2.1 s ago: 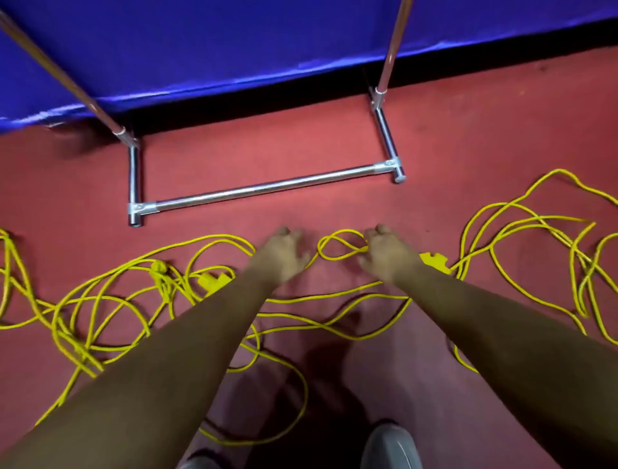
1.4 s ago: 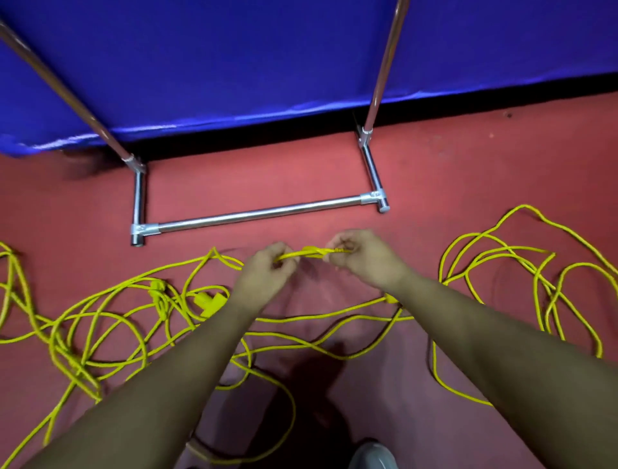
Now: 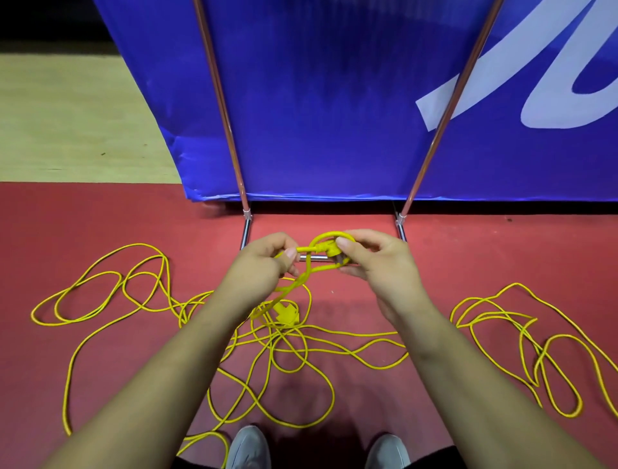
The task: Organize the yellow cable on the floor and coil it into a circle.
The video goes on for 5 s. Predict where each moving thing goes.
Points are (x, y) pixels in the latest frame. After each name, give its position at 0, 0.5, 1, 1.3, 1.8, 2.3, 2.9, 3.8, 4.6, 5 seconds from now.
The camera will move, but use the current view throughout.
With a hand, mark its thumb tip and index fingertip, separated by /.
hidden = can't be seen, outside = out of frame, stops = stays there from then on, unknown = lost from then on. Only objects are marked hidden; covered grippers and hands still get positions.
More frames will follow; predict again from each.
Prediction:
yellow extension cable: (280, 295) (271, 302) (271, 314) (270, 312) (263, 319) (261, 318) (259, 317) (266, 317) (283, 316) (273, 314)
left hand: (296, 250)/(298, 261) (274, 234)/(279, 235) (302, 254)/(297, 256) (293, 239)/(282, 261) (278, 233)/(268, 248) (251, 222)/(249, 241) (220, 205)/(249, 207) (248, 246)/(260, 252) (294, 277)/(292, 283) (276, 254)/(284, 259)
right hand: (339, 241)/(334, 239) (339, 309)/(342, 260) (312, 269)/(313, 279) (346, 263)/(336, 240) (343, 274)/(341, 232) (363, 253)/(359, 262) (366, 276)/(361, 277) (350, 294)/(347, 300) (327, 275)/(316, 273) (331, 285)/(334, 293)

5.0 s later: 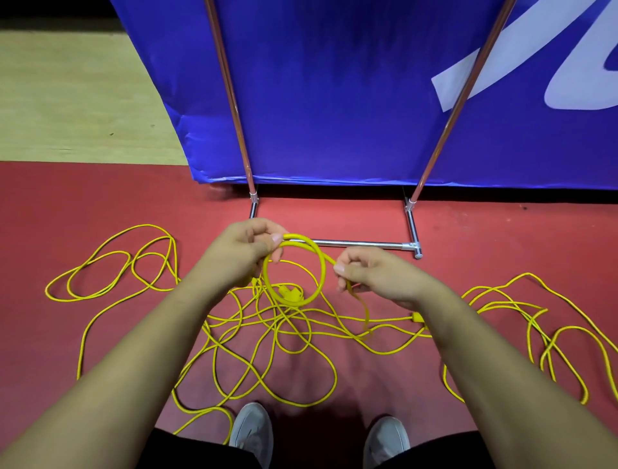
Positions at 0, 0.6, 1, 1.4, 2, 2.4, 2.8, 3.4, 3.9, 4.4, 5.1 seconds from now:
yellow extension cable: (275, 295) (269, 305) (266, 303) (267, 296) (276, 302) (270, 309) (278, 308) (275, 309) (265, 311) (265, 315) (257, 311)
left hand: (279, 234)/(286, 240) (269, 233)/(278, 248) (264, 257)/(267, 276) (274, 250)/(286, 256) (272, 241)/(279, 256) (277, 251)/(290, 256) (288, 267)/(300, 263) (278, 243)/(275, 260) (265, 255)/(282, 257) (284, 260)/(303, 255) (250, 241)/(265, 228)
right hand: (335, 268)/(338, 276) (337, 280)/(348, 292) (346, 233)/(337, 231) (343, 236)/(333, 238) (334, 258)/(333, 263) (333, 242)/(324, 249) (312, 250)/(298, 250) (314, 252)/(323, 264) (299, 251)/(285, 251) (298, 257)/(290, 258) (338, 239)/(324, 236)

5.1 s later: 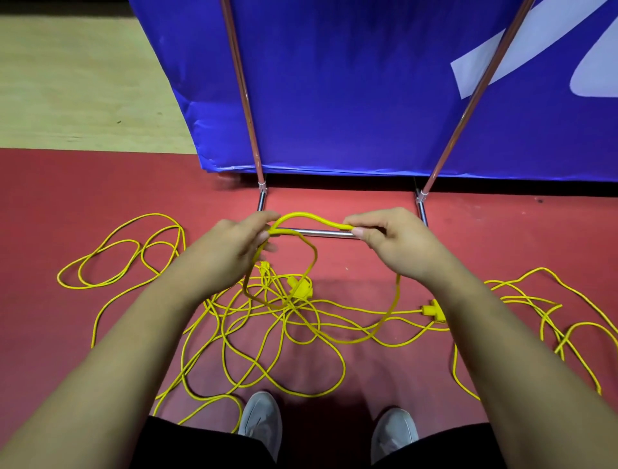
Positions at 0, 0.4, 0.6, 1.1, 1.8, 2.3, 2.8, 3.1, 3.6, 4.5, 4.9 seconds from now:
yellow extension cable: (272, 302) (280, 300) (280, 307) (278, 306) (256, 289) (261, 301) (266, 291) (272, 291) (275, 290) (270, 302) (275, 291)
left hand: (266, 231)/(281, 217) (279, 237)/(293, 236) (293, 255)/(308, 249) (299, 245)/(303, 256) (224, 185)/(245, 194) (300, 247)/(301, 264) (286, 242)/(290, 258) (278, 231)/(278, 242) (273, 235)/(279, 250) (279, 247)/(289, 259) (273, 223)/(277, 239)
right hand: (355, 230)/(341, 226) (337, 237)/(323, 233) (313, 240)/(297, 238) (324, 238)/(308, 231) (362, 259)/(365, 265) (308, 276)/(309, 285) (327, 233)/(321, 237) (321, 255)/(326, 255) (324, 264)/(336, 270) (328, 250)/(321, 249) (345, 256)/(362, 262)

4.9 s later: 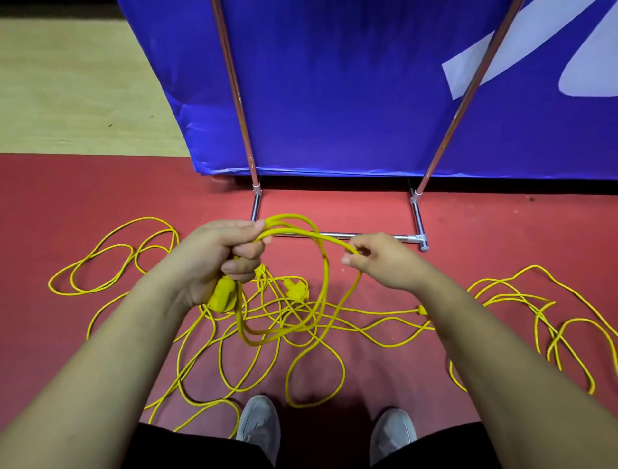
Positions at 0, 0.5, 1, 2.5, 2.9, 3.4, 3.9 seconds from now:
yellow extension cable: (270, 295) (265, 282) (232, 278) (257, 292) (264, 292) (273, 297) (257, 293)
left hand: (267, 226)/(271, 243) (242, 195)/(252, 212) (227, 205)/(234, 214) (280, 255)/(284, 266) (264, 255)/(274, 263) (283, 260)/(279, 271) (259, 229)/(268, 245)
right hand: (340, 258)/(358, 264) (360, 265)/(369, 271) (353, 269)/(359, 275) (299, 260)/(295, 262) (337, 260)/(350, 270) (303, 250)/(308, 257) (361, 208)/(354, 211)

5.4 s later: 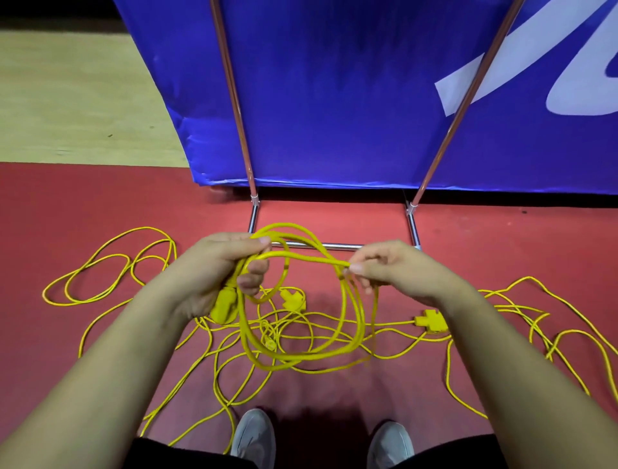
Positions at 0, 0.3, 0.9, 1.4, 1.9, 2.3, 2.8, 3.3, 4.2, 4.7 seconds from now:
yellow extension cable: (275, 309) (263, 306) (260, 310) (264, 305) (266, 320) (269, 302) (246, 288) (282, 315) (272, 306) (264, 319)
left hand: (274, 244)/(267, 252) (292, 271)/(291, 282) (290, 261)/(294, 285) (254, 237)/(263, 257) (292, 274)/(291, 290) (254, 221)/(251, 239) (241, 212)/(245, 229) (272, 238)/(256, 245) (261, 244)/(251, 253) (279, 274)/(282, 287)
right hand: (347, 269)/(347, 272) (315, 270)/(316, 275) (313, 266)/(313, 267) (351, 265)/(354, 266) (296, 264)/(293, 260) (359, 275)/(371, 280) (348, 291)/(352, 292) (335, 264)/(344, 272) (351, 292)/(361, 298) (306, 268)/(310, 276)

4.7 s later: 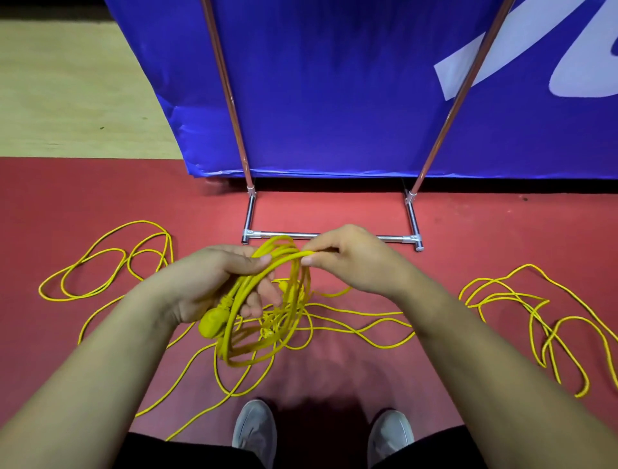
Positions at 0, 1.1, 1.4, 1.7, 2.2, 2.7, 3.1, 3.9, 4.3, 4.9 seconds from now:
yellow extension cable: (259, 311) (251, 273) (229, 276) (255, 297) (237, 279) (243, 296) (241, 302) (251, 309) (264, 305) (246, 280)
left hand: (273, 264)/(277, 279) (205, 190)/(216, 204) (234, 212)/(249, 217) (290, 265)/(287, 271) (226, 214)/(224, 219) (242, 242)/(255, 249) (269, 265)/(277, 275) (283, 269)/(285, 281) (263, 234)/(259, 251) (199, 183)/(210, 200)
right hand: (302, 258)/(305, 267) (376, 251)/(381, 255) (355, 300)/(363, 302) (301, 253)/(307, 262) (349, 276)/(353, 285) (342, 238)/(329, 238) (270, 269)/(280, 267) (288, 259)/(292, 265) (346, 258)/(354, 264) (354, 287)/(360, 296)

